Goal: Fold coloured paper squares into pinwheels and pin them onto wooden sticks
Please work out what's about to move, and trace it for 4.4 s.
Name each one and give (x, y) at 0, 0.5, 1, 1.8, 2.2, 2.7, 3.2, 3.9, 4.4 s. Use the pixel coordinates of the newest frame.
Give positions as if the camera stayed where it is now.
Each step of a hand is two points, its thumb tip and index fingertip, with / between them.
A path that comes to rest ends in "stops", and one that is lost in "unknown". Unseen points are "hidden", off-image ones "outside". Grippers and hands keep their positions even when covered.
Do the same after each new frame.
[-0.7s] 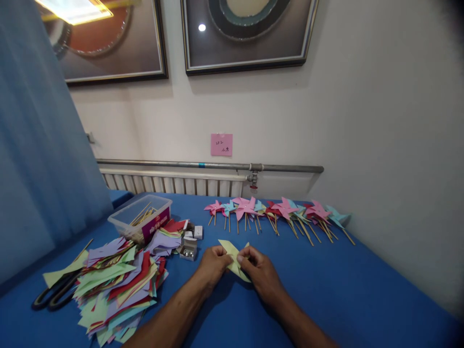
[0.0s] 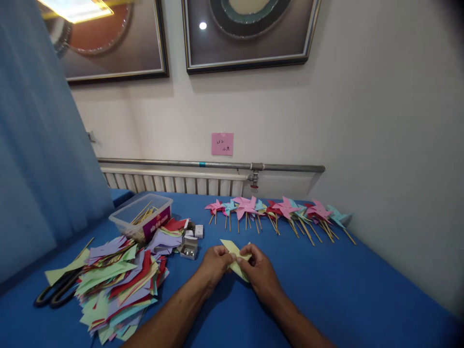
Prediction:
pale yellow paper pinwheel: (236, 260) (237, 260) (236, 255) (239, 256) stops
left hand: (239, 253)/(230, 259) (240, 250)/(231, 261) (237, 252)/(230, 259) (239, 255)/(233, 260) (235, 249)/(232, 255) (185, 247)/(184, 250) (189, 248)/(188, 252) (191, 245)/(189, 247) (191, 243)/(191, 244)
right hand: (236, 256)/(240, 255) (239, 257)/(242, 256) (237, 254)/(243, 235) (237, 254)/(236, 252) stops

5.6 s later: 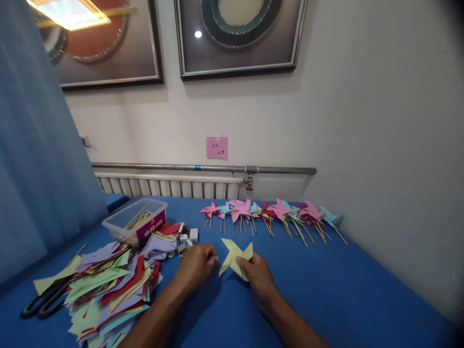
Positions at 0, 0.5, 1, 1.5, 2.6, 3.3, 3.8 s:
left hand: (213, 255)/(213, 260) (212, 269)/(219, 275) (229, 258)/(232, 260) (233, 259)/(236, 259) (229, 258)/(229, 262) (227, 257)/(227, 262) (231, 256)/(225, 251)

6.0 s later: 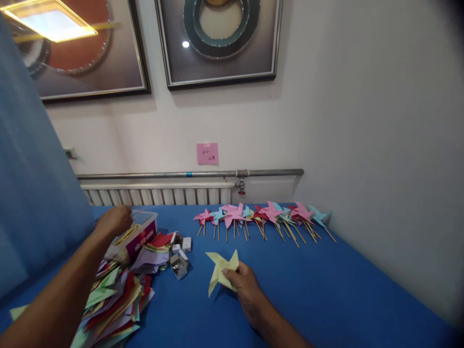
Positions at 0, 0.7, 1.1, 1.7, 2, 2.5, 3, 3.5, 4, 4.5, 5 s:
pale yellow paper pinwheel: (223, 270) (236, 256) (237, 255) (234, 259) stops
thin wooden stick: hidden (219, 259) (220, 270) (221, 267) (222, 267) (222, 266) hidden hidden hidden hidden hidden
left hand: (132, 215)/(134, 217) (208, 262)/(211, 268) (218, 272)/(217, 278) (216, 270)/(217, 275) stops
right hand: (222, 268)/(220, 262) (234, 255)/(236, 254) (235, 253)/(240, 252) (229, 256)/(234, 255) (231, 257)/(233, 255) (229, 257)/(232, 254) stops

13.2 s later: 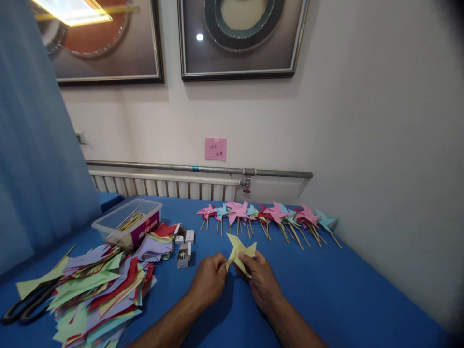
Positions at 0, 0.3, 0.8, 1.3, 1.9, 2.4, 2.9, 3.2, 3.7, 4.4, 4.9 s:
pale yellow paper pinwheel: (240, 253) (246, 248) (240, 237) (247, 237) (214, 208) (212, 209) stops
thin wooden stick: hidden (228, 265) (228, 254) (235, 257) (209, 222) (209, 220) (206, 222) stops
pale yellow slit paper square: hidden hidden hidden hidden hidden hidden hidden hidden hidden (108, 281) (177, 255)
left hand: (224, 263)/(226, 273) (223, 266)/(225, 271) (220, 261)/(222, 267) (226, 266)/(228, 272) (211, 229)/(212, 232) (207, 226)/(209, 229) (221, 247)/(221, 251) (225, 271)/(226, 273) (168, 272)/(171, 278) (137, 277)/(137, 284) (163, 243)/(160, 250)
right hand: (238, 250)/(240, 249) (244, 247)/(249, 247) (247, 242)/(247, 248) (234, 252)/(236, 263) (228, 260)/(227, 264) (226, 262)/(225, 266) unknown

